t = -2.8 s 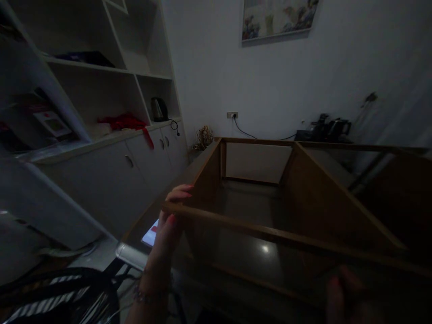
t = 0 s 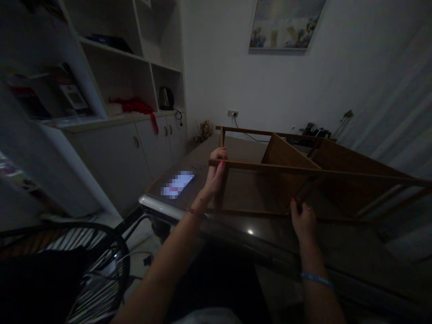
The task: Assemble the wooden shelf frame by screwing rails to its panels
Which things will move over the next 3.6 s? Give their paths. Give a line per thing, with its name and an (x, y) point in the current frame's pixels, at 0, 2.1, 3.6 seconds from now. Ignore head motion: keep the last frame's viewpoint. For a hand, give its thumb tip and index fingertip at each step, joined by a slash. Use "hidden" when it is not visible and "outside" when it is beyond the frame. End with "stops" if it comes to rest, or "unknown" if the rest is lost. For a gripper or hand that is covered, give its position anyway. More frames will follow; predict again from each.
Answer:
wooden shelf frame: (297, 176) (280, 152) (282, 156)
right hand: (292, 200)/(293, 207) (260, 198)/(251, 202) (222, 178)/(220, 180)

